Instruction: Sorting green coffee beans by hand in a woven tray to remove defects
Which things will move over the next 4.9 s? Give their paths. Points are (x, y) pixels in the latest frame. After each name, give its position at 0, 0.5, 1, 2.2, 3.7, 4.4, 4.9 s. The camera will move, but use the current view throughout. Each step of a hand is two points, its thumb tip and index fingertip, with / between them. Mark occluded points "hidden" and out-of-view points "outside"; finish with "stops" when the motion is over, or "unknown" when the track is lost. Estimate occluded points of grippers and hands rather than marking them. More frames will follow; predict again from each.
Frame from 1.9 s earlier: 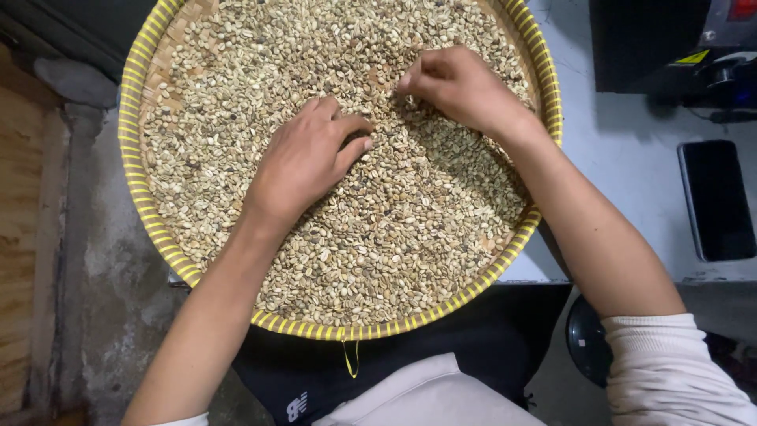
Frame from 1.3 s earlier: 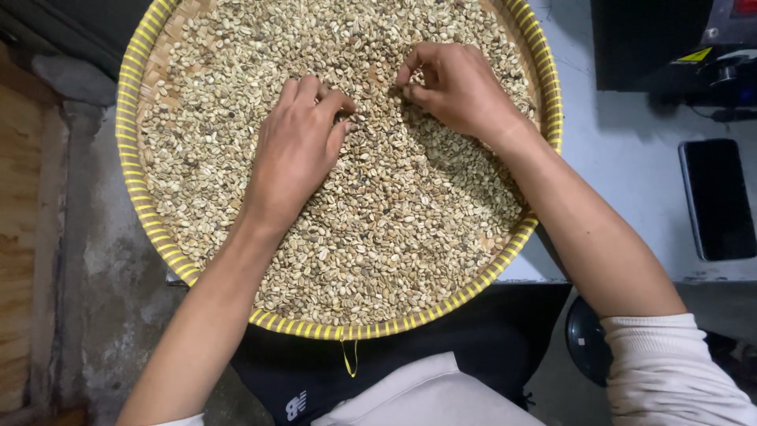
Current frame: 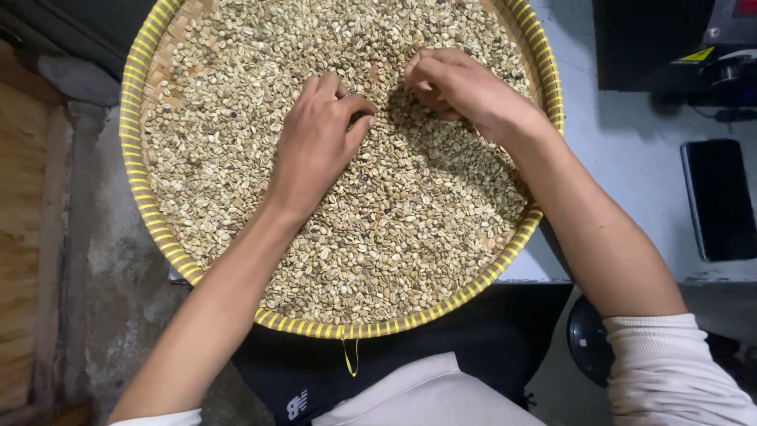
left hand: (373, 124)/(368, 111) (366, 94)/(368, 89) (358, 90)/(367, 84) (363, 128)/(354, 108) (370, 159)/(358, 135) (347, 137)/(343, 126) (349, 138)/(340, 129)
right hand: (411, 69)/(412, 90) (403, 74)/(423, 95) (400, 77)/(413, 95) (403, 107)/(386, 97) (385, 120)/(390, 129) (391, 176)/(385, 172) (390, 190)/(373, 176)

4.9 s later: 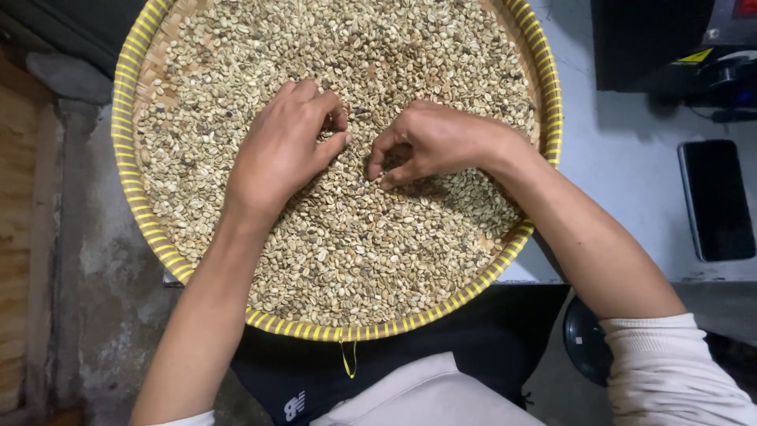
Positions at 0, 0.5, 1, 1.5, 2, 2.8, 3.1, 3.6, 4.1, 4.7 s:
left hand: (346, 138)/(337, 129) (326, 126)/(323, 121) (332, 140)/(331, 134) (344, 150)/(348, 135) (336, 151)/(335, 144) (360, 158)/(361, 145) (358, 159)/(355, 149) (364, 145)/(358, 136) (363, 118)/(364, 109) (339, 125)/(332, 114)
right hand: (388, 191)/(371, 177) (390, 122)/(379, 117) (388, 114)/(368, 102) (390, 140)/(369, 142) (401, 112)/(387, 108) (401, 121)/(386, 121) (398, 125)/(386, 124) (401, 123)/(385, 121) (367, 124)/(389, 131) (417, 47)/(443, 77)

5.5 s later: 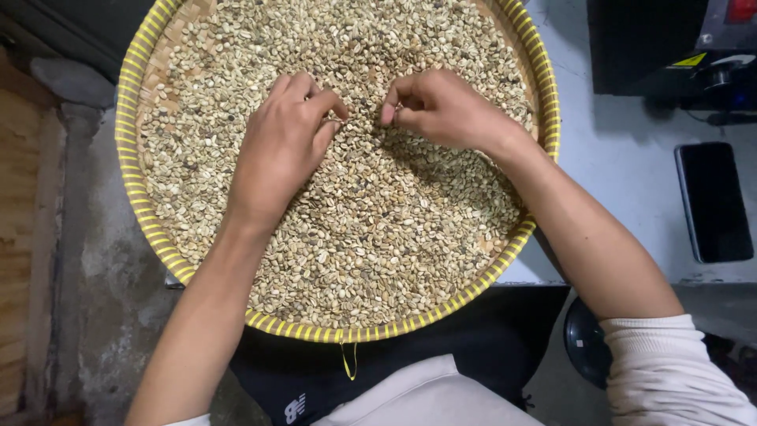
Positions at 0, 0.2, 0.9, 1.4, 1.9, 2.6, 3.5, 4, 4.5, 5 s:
left hand: (338, 128)/(342, 114) (343, 151)/(340, 142) (362, 156)/(357, 139) (366, 128)/(360, 106) (377, 171)/(365, 145) (356, 134)/(357, 116) (365, 149)/(364, 133) (345, 132)/(345, 111) (338, 126)/(354, 118) (364, 137)/(355, 120)
right hand: (395, 122)/(385, 130) (390, 145)/(376, 149) (390, 132)/(378, 126) (378, 119)/(382, 134) (420, 68)/(428, 98) (397, 150)/(396, 143) (407, 103)/(403, 99) (405, 110)/(380, 100) (430, 75)/(408, 71) (418, 87)/(396, 81)

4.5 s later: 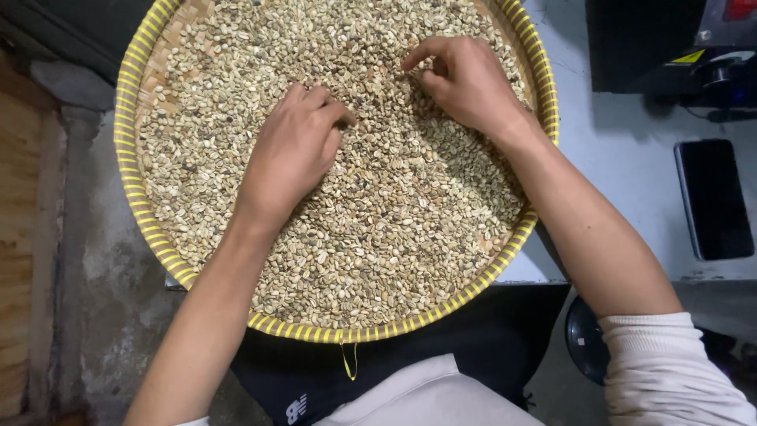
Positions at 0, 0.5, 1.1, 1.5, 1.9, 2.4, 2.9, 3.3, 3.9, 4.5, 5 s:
left hand: (336, 127)/(351, 119) (362, 138)/(353, 121) (371, 144)/(364, 125) (369, 120)/(364, 120) (345, 116)/(349, 102) (339, 127)/(336, 112) (340, 148)/(354, 127) (350, 145)/(352, 133) (344, 154)/(349, 144) (376, 180)/(369, 152) (381, 184)/(378, 162)
right hand: (427, 75)/(405, 71) (415, 87)/(393, 82) (407, 98)/(388, 93) (373, 130)/(379, 119) (390, 81)/(406, 103) (394, 93)/(379, 114) (393, 121)/(385, 125) (391, 140)/(376, 133) (388, 147)/(370, 139) (393, 130)/(387, 136) (389, 118)/(394, 136)

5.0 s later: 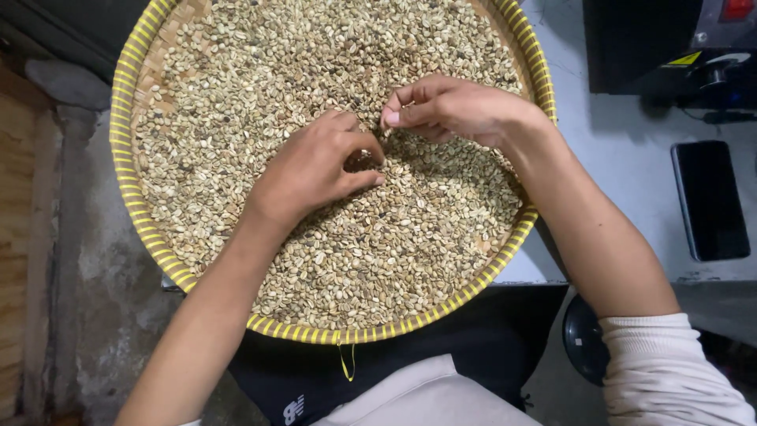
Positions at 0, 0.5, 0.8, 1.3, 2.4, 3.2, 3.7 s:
small handful of defective coffee beans: hidden (435, 105) (432, 114) (425, 106) (464, 85) hidden hidden
left hand: (379, 184)/(376, 161) (393, 199)/(392, 187) (394, 200)/(396, 186) (397, 183)/(396, 176) (390, 161)/(382, 149) (396, 167)/(394, 148) (386, 157)/(384, 152)
right hand: (388, 118)/(393, 136) (406, 90)/(419, 101) (404, 88)/(403, 106) (404, 87)/(395, 97) (430, 27)/(437, 51) (400, 69)/(406, 80) (451, 138)/(447, 134)

